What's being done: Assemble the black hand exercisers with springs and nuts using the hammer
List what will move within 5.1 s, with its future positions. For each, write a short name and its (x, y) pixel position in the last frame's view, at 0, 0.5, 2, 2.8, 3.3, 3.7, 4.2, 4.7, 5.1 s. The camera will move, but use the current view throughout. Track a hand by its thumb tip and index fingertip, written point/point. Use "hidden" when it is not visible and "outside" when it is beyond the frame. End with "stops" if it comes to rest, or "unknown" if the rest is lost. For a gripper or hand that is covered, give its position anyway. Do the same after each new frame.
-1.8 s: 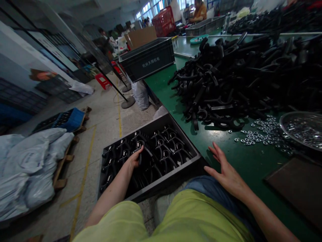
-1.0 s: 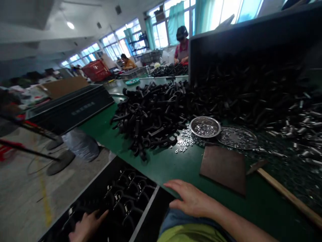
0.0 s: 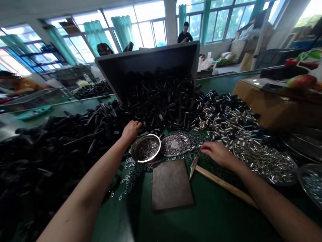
black plastic exerciser handle: (139, 127) (114, 175) (153, 217) (183, 223) (189, 207) (167, 218) (148, 217) (153, 206) (153, 206)
steel coil spring: hidden (195, 147) (184, 191) (194, 194) (189, 190) (173, 199) (153, 187) (160, 185) (157, 181)
left hand: (141, 128)/(142, 128) (118, 169)/(121, 166) (165, 207)/(161, 195) (195, 204)/(190, 202) (204, 207)/(197, 198) (180, 217)/(178, 208) (146, 189)/(161, 203) (160, 201)/(163, 205) (156, 188)/(163, 197)
right hand: (201, 151)/(199, 153) (196, 144)/(197, 145) (182, 194)/(182, 187) (194, 196)/(189, 189) (189, 193)/(184, 189) (190, 155)/(192, 157) (155, 192)/(156, 196) (159, 199)/(153, 198) (202, 136)/(199, 136)

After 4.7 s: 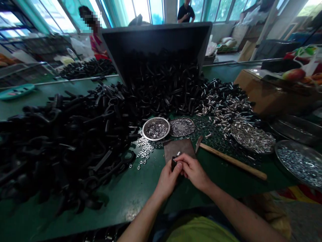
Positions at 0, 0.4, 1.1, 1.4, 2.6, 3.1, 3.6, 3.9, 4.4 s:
black plastic exerciser handle: (174, 167) (172, 169) (177, 167) (180, 170) (174, 165) (174, 161) (178, 162) stops
steel coil spring: (178, 154) (174, 153) (172, 150) (173, 152) (165, 153) (170, 148) (181, 152) stops
adjusting screw with black knob: hidden hidden (212, 119) (191, 155) (178, 161) (179, 158) hidden hidden hidden
left hand: (181, 163)/(181, 167) (174, 156)/(178, 163) (172, 152)/(176, 158) (175, 154)/(179, 160) (170, 156)/(172, 158) (181, 160)/(167, 156) (182, 168)/(177, 156) (185, 168)/(176, 156) (187, 168)/(176, 156)
right hand: (179, 162)/(173, 163) (207, 119)/(204, 119) (214, 121)/(210, 120) (195, 154)/(190, 152) (178, 161)/(174, 156) (179, 152)/(177, 156) (159, 130)/(159, 127) (160, 131)/(160, 129) (159, 131)/(159, 131)

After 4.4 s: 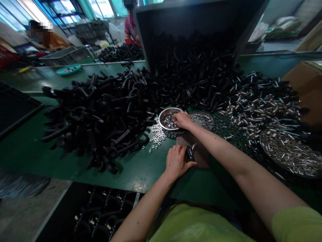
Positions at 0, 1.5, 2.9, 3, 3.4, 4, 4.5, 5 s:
wooden-handled hammer: (253, 171) (253, 171) (253, 171) (248, 167) (239, 156) (234, 164) (247, 167) (247, 167)
black plastic exerciser handle: (189, 155) (190, 156) (189, 156) (189, 155) (189, 154) (189, 153) (196, 157) (202, 164)
steel coil spring: (194, 147) (194, 147) (195, 148) (195, 148) (195, 148) (195, 147) (199, 146) (204, 145)
left hand: (196, 164)/(188, 150) (196, 164)/(192, 148) (195, 165)/(189, 150) (195, 164)/(188, 151) (195, 164)/(188, 151) (195, 163)/(187, 150) (197, 163)/(196, 150) (141, 136)/(139, 132)
right hand: (175, 122)/(174, 121) (198, 122)/(197, 124) (211, 151)/(211, 145) (223, 156)/(227, 152) (227, 153)/(219, 141) (220, 157)/(216, 147) (202, 155)/(196, 150) (205, 153)/(200, 149)

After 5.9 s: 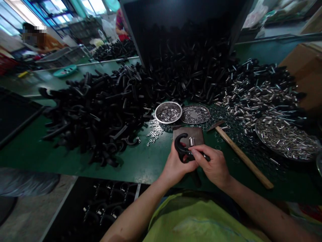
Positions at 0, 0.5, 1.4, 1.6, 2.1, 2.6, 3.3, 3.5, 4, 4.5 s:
wooden-handled hammer: (241, 154) (241, 154) (241, 154) (241, 154) (241, 154) (241, 154) (241, 154) (238, 151) (230, 143) (235, 169)
black plastic exerciser handle: (195, 167) (194, 155) (190, 158) (190, 155) (192, 159) (192, 159) (191, 159) (192, 161) stops
black hooked exerciser handle: (179, 150) (176, 149) (181, 156) (182, 152) (179, 155) (179, 155) (178, 156) (179, 155) (182, 148) (180, 150)
steel coil spring: (192, 142) (185, 141) (190, 150) (190, 146) (187, 142) stops
adjusting screw with black knob: (205, 157) (192, 151) hidden hidden (193, 148) stops
left hand: (200, 160)/(186, 143) (192, 156)/(176, 130) (195, 165)/(183, 141) (195, 161)/(185, 139) (165, 115)/(167, 115) (164, 111)/(165, 110) (180, 146)/(179, 147) (184, 145)/(183, 146) (188, 148)/(185, 149) (182, 153)/(179, 150)
right hand: (193, 151)/(189, 151) (191, 142)/(186, 148) (186, 152)/(187, 153) (187, 147)/(188, 149) (173, 114)/(173, 115) (175, 114)/(174, 114) (186, 141)/(182, 140) (208, 137)/(206, 130) (222, 132)/(217, 125) (225, 151)/(222, 143)

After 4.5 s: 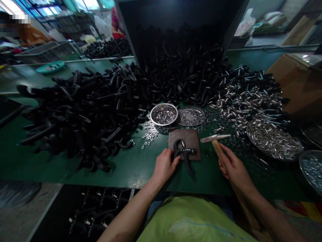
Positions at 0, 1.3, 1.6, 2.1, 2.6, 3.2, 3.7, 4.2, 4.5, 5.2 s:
wooden-handled hammer: (230, 171) (215, 136) stops
black plastic exerciser handle: (188, 163) (176, 151) (174, 155) (174, 155) (174, 155) (176, 152) (176, 151) stops
black hooked exerciser handle: (176, 152) (187, 156) stops
adjusting screw with black knob: (190, 151) hidden (176, 145) (176, 145) (176, 145) hidden hidden hidden hidden hidden
left hand: (178, 155)/(174, 152) (182, 137)/(184, 136) (182, 114)/(183, 117) (182, 115)/(183, 117) (179, 132)/(177, 131) (183, 149)/(182, 148) stops
right hand: (219, 152)/(216, 144) (191, 114)/(189, 116) (188, 113)/(186, 115) (193, 115)/(191, 115) (187, 138)/(187, 138) (185, 136)/(184, 137) stops

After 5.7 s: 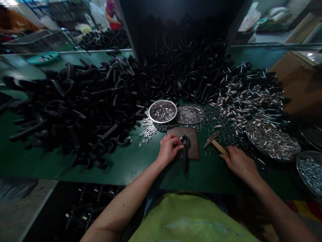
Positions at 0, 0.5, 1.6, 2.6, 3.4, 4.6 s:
wooden-handled hammer: (233, 159) (218, 156) (211, 162) (247, 164) (242, 159) (242, 159)
black plastic exerciser handle: (175, 147) (172, 146) (173, 147) (117, 163) hidden (115, 170)
black hooked exerciser handle: (185, 153) (185, 154) (185, 155) (128, 166) hidden (129, 159)
steel coil spring: (181, 138) (181, 139) (180, 141) (126, 152) hidden (128, 151)
adjusting screw with black knob: hidden (171, 142) (172, 142) hidden hidden (119, 157)
black plastic exerciser handle: hidden hidden hidden hidden (189, 96) (156, 133)
steel coil spring: hidden hidden hidden hidden (219, 125) (202, 141)
left hand: (183, 146)/(182, 145) (176, 153)/(182, 145) (176, 152)/(175, 151) (123, 156)/(121, 157) (192, 100)/(191, 94) (153, 133)/(153, 132)
right hand: (223, 154)/(227, 154) (205, 144)/(199, 133) (203, 155)/(195, 142) (228, 155)/(229, 146) (223, 128)/(220, 124) (202, 142)/(200, 139)

